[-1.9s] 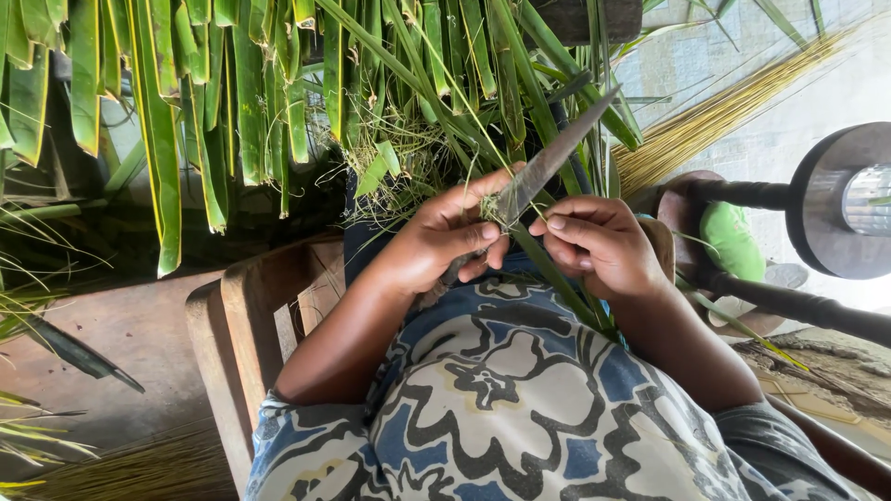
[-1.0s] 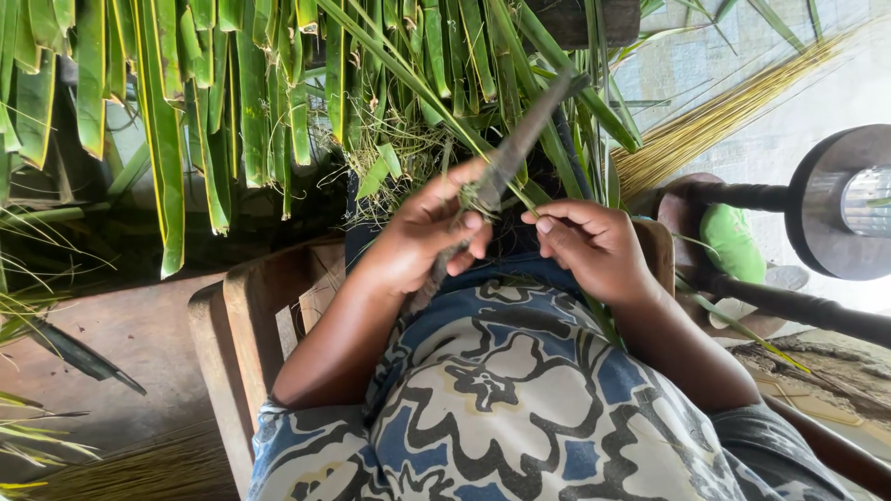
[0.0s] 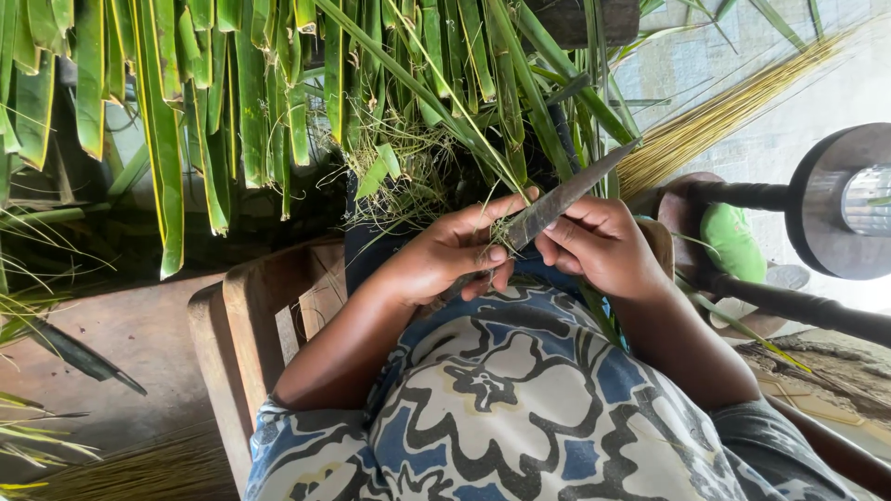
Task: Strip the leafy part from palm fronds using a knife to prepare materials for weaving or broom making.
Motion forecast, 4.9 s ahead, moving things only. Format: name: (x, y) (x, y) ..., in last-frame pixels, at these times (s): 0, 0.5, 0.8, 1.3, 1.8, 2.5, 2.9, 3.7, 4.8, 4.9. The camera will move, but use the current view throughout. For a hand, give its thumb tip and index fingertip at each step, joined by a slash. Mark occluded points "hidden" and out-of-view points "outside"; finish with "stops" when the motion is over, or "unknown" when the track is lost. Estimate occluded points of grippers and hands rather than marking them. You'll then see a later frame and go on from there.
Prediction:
long steel knife: (529, 224) (508, 188) (483, 171) (510, 203) (528, 220) (502, 188) (420, 131) (503, 224) (551, 226) (537, 218)
thin palm leaflet midrib: (459, 106) (461, 106) (448, 108) (442, 119) (443, 121) (442, 116) (424, 121) (636, 187) (615, 228) (614, 231)
left hand: (506, 253)/(532, 195) (487, 225)/(502, 163) (463, 212)/(478, 149) (483, 232)/(503, 180) (506, 250)/(530, 194) (479, 225)/(495, 167) (416, 172)/(410, 105) (481, 261)/(499, 204) (531, 261)/(551, 187) (517, 253)/(530, 191)
right hand: (544, 220)/(531, 231) (548, 231)/(534, 239) (551, 234)/(536, 240) (536, 228)/(528, 225) (536, 216)/(527, 227) (543, 228)/(534, 228) (572, 236)/(561, 235) (598, 186)/(606, 179) (582, 216)/(588, 208) (587, 216)/(584, 206)

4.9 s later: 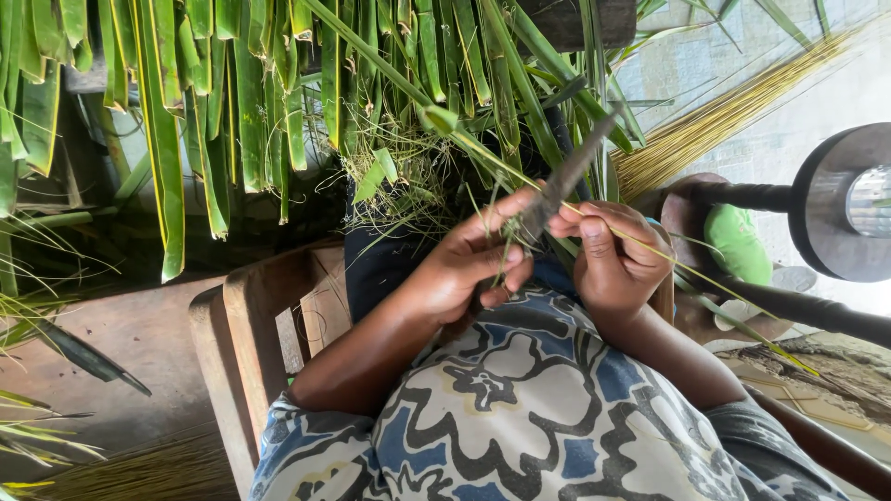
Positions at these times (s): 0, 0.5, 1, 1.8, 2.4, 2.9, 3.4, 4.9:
long steel knife: (535, 220) (520, 219) (522, 227) (539, 230) (468, 169) (502, 200) (497, 189) (493, 170)
thin palm leaflet midrib: (613, 232) (612, 254) (591, 297) (611, 292) (582, 234) (545, 230) (550, 247) (535, 212)
left hand: (515, 254)/(528, 192) (499, 254)/(518, 183) (493, 264)/(517, 203) (511, 266)/(541, 206) (461, 202)/(468, 148) (491, 232)/(497, 180) (481, 213)/(480, 145) (481, 211)/(482, 154)
right hand: (585, 217)/(582, 207) (561, 224)/(565, 219) (552, 232)/(544, 243) (560, 243)/(565, 241) (535, 251)/(510, 243) (522, 197)/(516, 216) (525, 213)/(507, 215) (527, 210)/(517, 198)

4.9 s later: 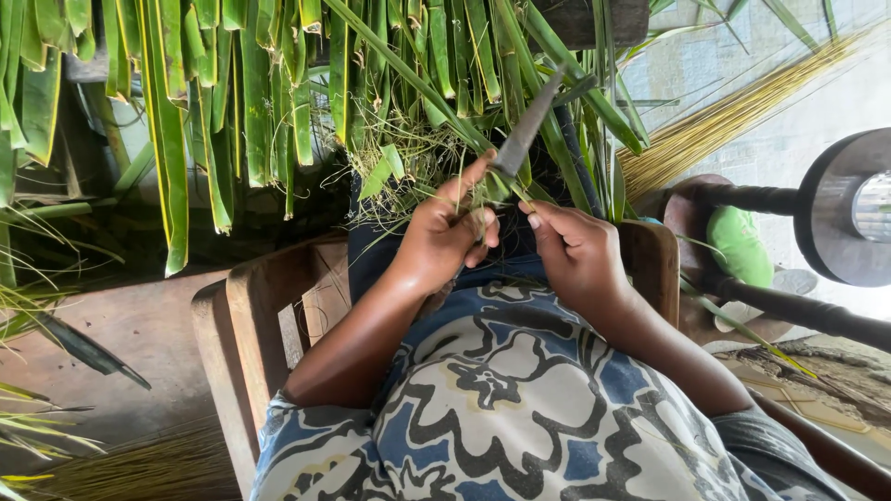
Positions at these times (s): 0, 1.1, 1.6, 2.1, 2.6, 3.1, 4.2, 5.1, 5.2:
long steel knife: (501, 170) (488, 188) (522, 216) (496, 190) (497, 182) (521, 206) (461, 197) (411, 182) (419, 177)
thin palm leaflet midrib: (543, 213) (542, 213) (542, 222) (536, 223) (537, 226) (541, 227) (600, 231) (575, 196) (567, 178)
left hand: (488, 211)/(490, 154) (474, 221)/(478, 162) (495, 252)/(515, 197) (473, 229)/(485, 174) (476, 222)/(480, 162) (499, 244)/(511, 181) (453, 235)/(463, 175) (411, 208)/(405, 176) (417, 212)/(412, 178)
right hand: (535, 211)/(525, 199) (543, 215)/(532, 198) (527, 218)/(528, 256) (530, 227)/(515, 218) (529, 230)/(515, 220) (526, 222)/(512, 227) (515, 210)/(497, 200) (547, 220)/(521, 206) (542, 233)/(519, 208)

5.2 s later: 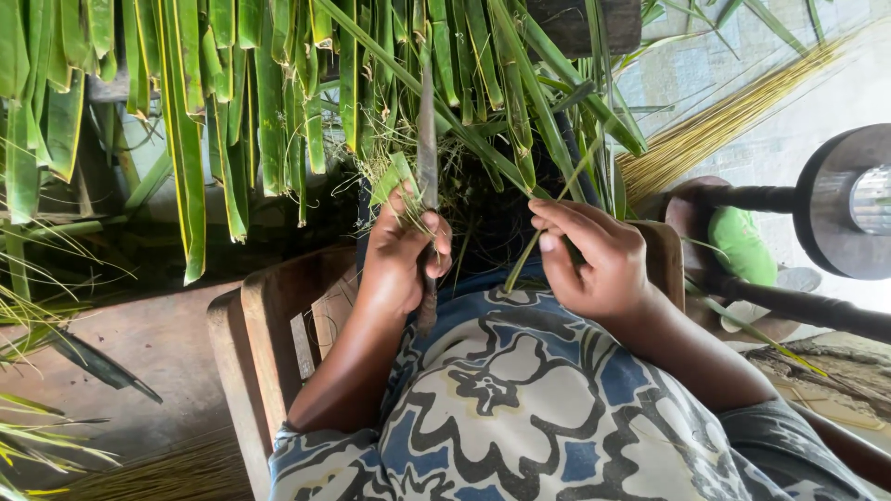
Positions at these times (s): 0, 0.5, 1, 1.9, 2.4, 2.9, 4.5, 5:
long steel knife: (429, 184) (504, 225) (541, 238) (537, 234) (473, 197) (461, 189) hidden (506, 255)
thin palm leaflet midrib: (574, 178) (588, 110) (481, 112) (467, 121) (439, 159) (456, 176) hidden hidden
left hand: (428, 218)/(422, 185) (496, 253)/(503, 189) (524, 266)/(545, 208) (521, 260)/(537, 211) (460, 230)/(471, 177) (450, 225)/(460, 170) (539, 245)/(546, 236) (505, 254)/(492, 245)
right hand: (551, 232)/(528, 208) (557, 218)/(541, 211) (544, 235)/(537, 252) (562, 256)/(553, 248) (631, 274)/(618, 264) (718, 263)/(709, 260) unknown

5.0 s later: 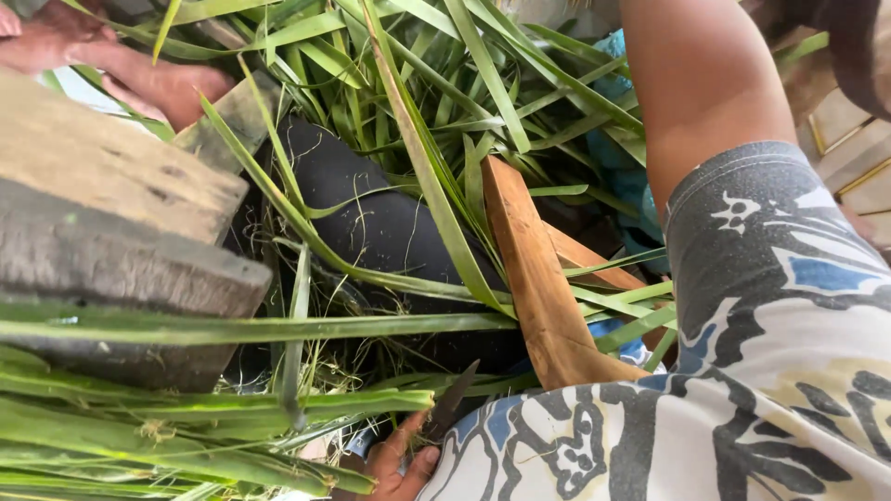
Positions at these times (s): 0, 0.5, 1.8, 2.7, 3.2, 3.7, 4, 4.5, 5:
long steel knife: (440, 417) (444, 399) hidden hidden outside outside outside outside outside
left hand: (433, 451)/(424, 410) (432, 441)/(426, 403) outside outside outside outside outside outside outside

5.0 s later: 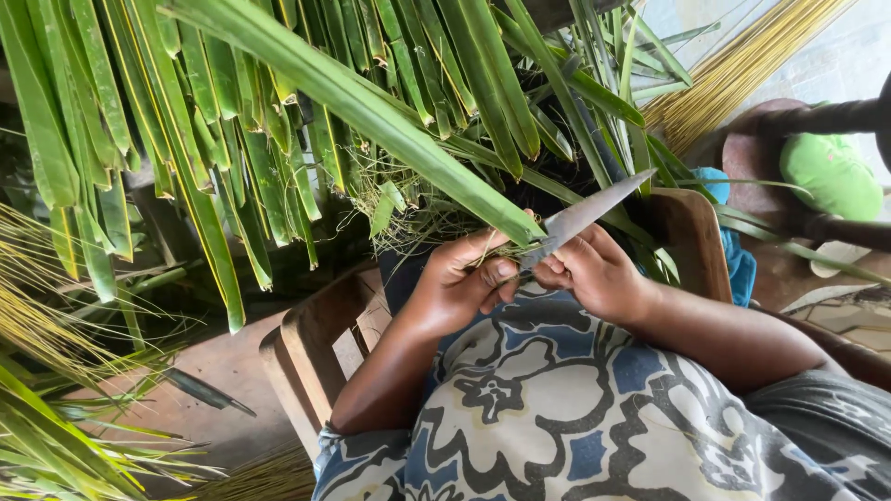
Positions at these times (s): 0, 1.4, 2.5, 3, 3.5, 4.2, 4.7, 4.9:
long steel knife: (548, 237) (488, 212) (511, 218) (496, 209) (512, 213) (518, 221) (512, 211) (516, 216)
broad green palm leaflet: (355, 100) (407, 112) (376, 104) (373, 104) (398, 97) (400, 89) (406, 93) (409, 93)
left hand: (509, 266)/(523, 224) (477, 254)/(482, 192) (503, 258)/(505, 192) (485, 254)/(488, 188) (500, 256)/(507, 195) stops
right hand: (544, 236)/(559, 268) (564, 271)/(574, 288) (557, 245)/(553, 221) (580, 234)/(575, 252) (561, 228)/(559, 246) (554, 226)/(556, 254) (560, 242)/(552, 234) (553, 229)/(559, 264)

